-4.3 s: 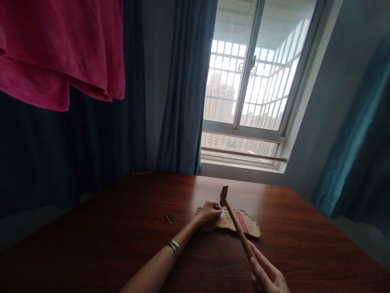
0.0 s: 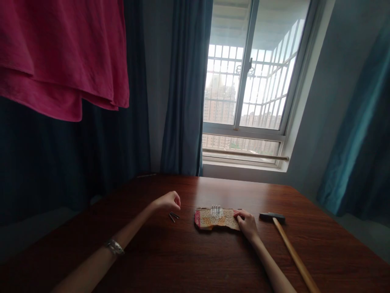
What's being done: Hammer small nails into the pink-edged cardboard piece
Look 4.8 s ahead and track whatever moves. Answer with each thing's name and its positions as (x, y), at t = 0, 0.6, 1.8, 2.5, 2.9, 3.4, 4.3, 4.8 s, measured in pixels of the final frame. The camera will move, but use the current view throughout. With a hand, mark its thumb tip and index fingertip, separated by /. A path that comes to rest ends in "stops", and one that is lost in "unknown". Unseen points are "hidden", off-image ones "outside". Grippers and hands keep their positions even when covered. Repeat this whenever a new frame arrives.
small metal nail: (172, 218) (171, 218) (209, 205) (222, 214) (224, 214) (232, 212) (221, 209) (221, 211)
left hand: (180, 209)/(179, 209) (177, 217)/(168, 219) (210, 207)/(208, 209) (223, 216)/(223, 218) (225, 214)/(225, 217) (208, 198)/(210, 198) (216, 201)/(218, 203) (218, 207)/(219, 204)
right hand: (239, 216)/(233, 217) (238, 216)/(234, 217) (236, 214)/(231, 214) (224, 218)/(223, 215) (225, 217)/(224, 215) (233, 212)/(233, 212) (223, 207)/(221, 208) (223, 211)/(220, 211)

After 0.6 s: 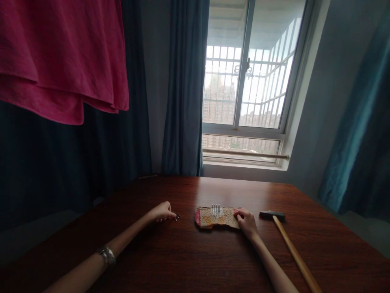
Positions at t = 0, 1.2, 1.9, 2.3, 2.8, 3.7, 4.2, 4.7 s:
small metal nail: (172, 217) (209, 204) (221, 213) (224, 212) (231, 211) (221, 208) stops
left hand: (177, 216)/(169, 219) (210, 206)/(208, 208) (222, 214)/(222, 216) (224, 212)/(225, 216) (208, 198)/(209, 197) (216, 200)/(218, 202) (217, 206)/(219, 203) (222, 208)/(221, 207)
right hand: (238, 214)/(233, 216) (235, 213)/(230, 212) (224, 216)/(222, 214) (224, 215)/(223, 214) (232, 211)/(232, 210) (222, 206)/(221, 207) (222, 210)/(220, 210) (222, 210)/(220, 211)

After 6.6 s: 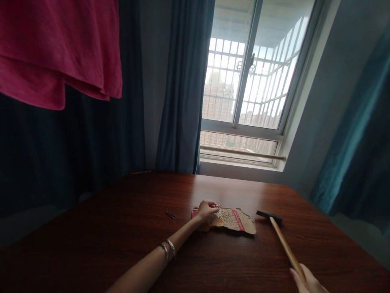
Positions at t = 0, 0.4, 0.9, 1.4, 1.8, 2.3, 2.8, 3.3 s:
wooden-handled hammer: hidden (254, 224) (236, 224) (235, 225) (234, 225) (236, 222) (235, 224) (233, 226)

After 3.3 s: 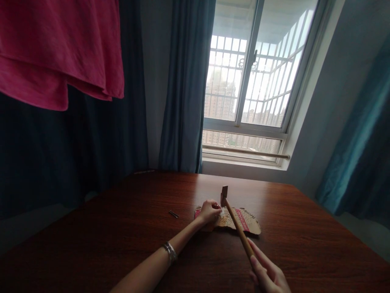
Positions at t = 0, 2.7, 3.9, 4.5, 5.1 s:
wooden-handled hammer: (236, 225) (297, 253) stops
left hand: (221, 210)/(221, 210) (211, 195)/(216, 201) (196, 194)/(194, 205) (177, 212)/(168, 217) (177, 215)/(174, 215)
right hand: (251, 256)/(247, 242) (295, 255)/(295, 245) (238, 215)/(236, 213) stops

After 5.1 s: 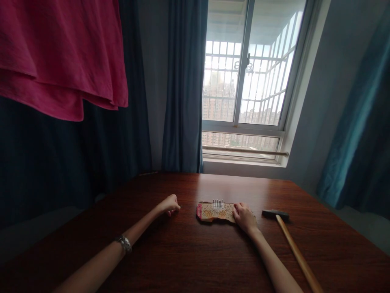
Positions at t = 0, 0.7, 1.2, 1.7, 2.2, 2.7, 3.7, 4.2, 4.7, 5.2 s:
wooden-handled hammer: (291, 241) (291, 241) (291, 241) (291, 241) (291, 241) (291, 241) (291, 241) (291, 241) (272, 231) (253, 221)
small metal nail: (178, 208) (199, 197) (222, 203) (226, 200) (224, 201) (224, 202) stops
left hand: (179, 211)/(177, 211) (200, 197)/(199, 200) (224, 206)/(222, 209) (211, 185)/(214, 189) (217, 188)/(219, 193) (221, 193)/(222, 197) (224, 202)/(224, 201) stops
right hand: (235, 209)/(234, 207) (234, 204)/(231, 201) (225, 205)/(221, 205) (228, 197)/(225, 199) (225, 199)/(223, 200) (225, 202)/(223, 203) (225, 205)/(222, 206) (265, 219)/(266, 215) unknown

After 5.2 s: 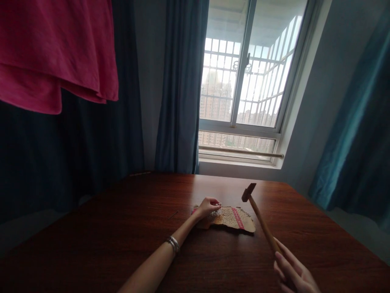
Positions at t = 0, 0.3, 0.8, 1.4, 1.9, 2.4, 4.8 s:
wooden-handled hammer: (253, 228) (241, 222) (237, 223) (235, 223) (235, 219) (234, 223) hidden

